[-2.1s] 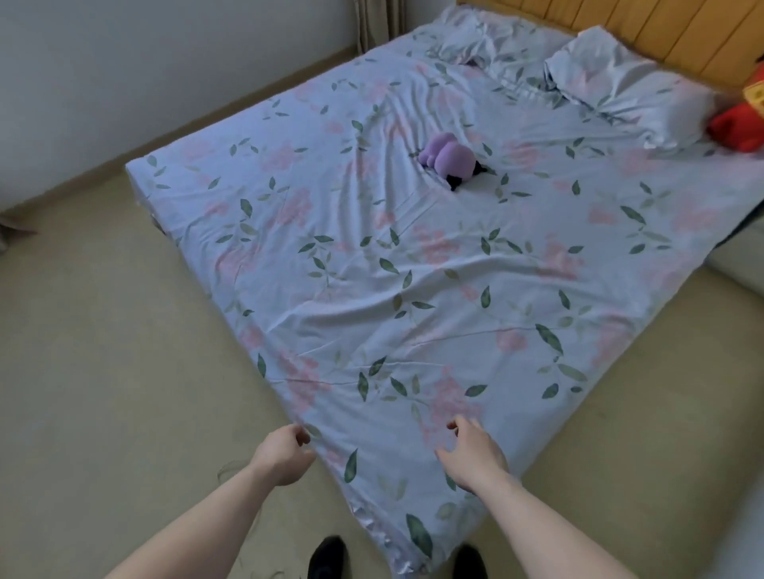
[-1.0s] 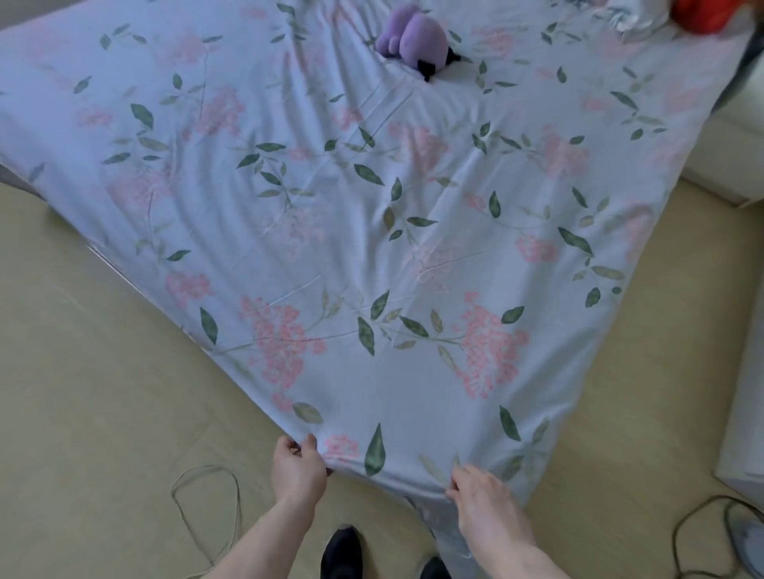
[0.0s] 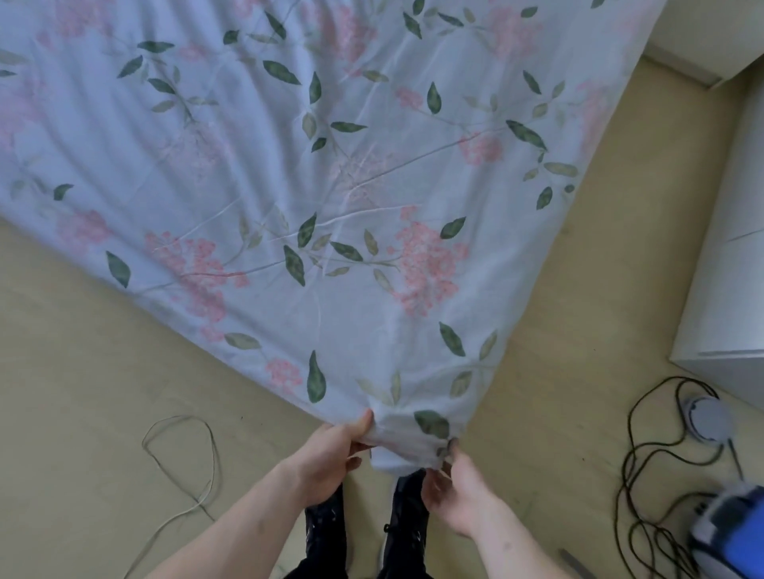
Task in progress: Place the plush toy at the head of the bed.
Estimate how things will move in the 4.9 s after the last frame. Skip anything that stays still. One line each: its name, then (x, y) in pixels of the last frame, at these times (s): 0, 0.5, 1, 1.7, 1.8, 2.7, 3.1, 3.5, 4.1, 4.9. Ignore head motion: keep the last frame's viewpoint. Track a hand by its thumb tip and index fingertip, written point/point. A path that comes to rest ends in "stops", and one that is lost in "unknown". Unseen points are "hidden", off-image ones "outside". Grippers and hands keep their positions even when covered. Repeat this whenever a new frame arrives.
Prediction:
floral bed sheet: (304, 131) (321, 136) (318, 129) (388, 112) stops
left hand: (376, 413)/(386, 423) (377, 428)/(386, 450) (372, 441)/(372, 463) (53, 308)/(58, 322) outside unknown
right hand: (447, 436)/(425, 456) (439, 426)/(399, 439) (432, 471)/(422, 482) (277, 286)/(294, 273) (203, 243)/(239, 226) outside outside outside outside outside

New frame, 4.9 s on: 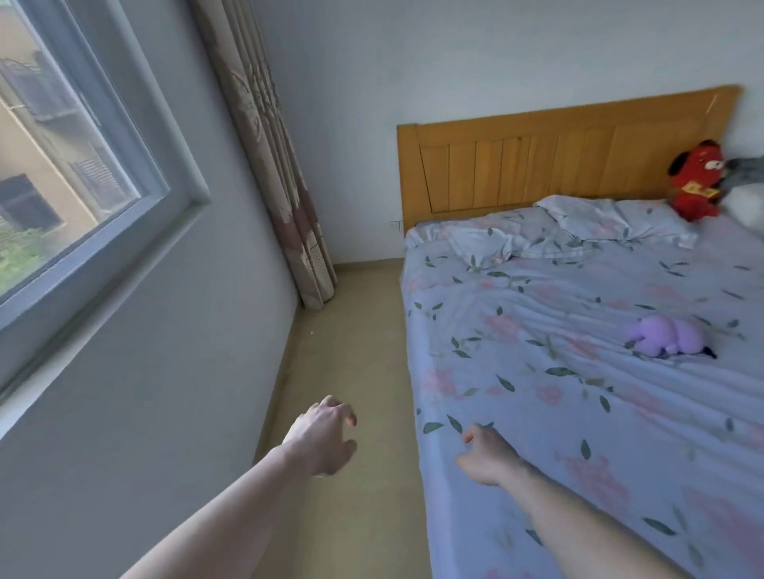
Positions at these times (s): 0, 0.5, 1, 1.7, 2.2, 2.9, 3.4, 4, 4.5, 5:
purple plush toy: (668, 337) (668, 337) (668, 337) (668, 337) (631, 318) (482, 256) (425, 218) (416, 187) (429, 191) (436, 212)
left hand: (354, 440)/(355, 419) (435, 302)/(437, 295) (499, 289)/(505, 285) (529, 339)/(534, 312) (529, 339)/(535, 313) (479, 240)/(478, 251) (423, 208)/(419, 209) (418, 182)/(415, 177) (430, 188)/(429, 182) (431, 211)/(434, 204)
right hand: (465, 457)/(469, 441) (522, 341)/(535, 339) (554, 314)/(568, 314) (616, 334)/(648, 342) (610, 321)/(612, 326) (490, 270)/(484, 262) (446, 237)/(433, 229) (442, 219)/(447, 214) (458, 200)/(465, 197) (456, 218)/(461, 213)

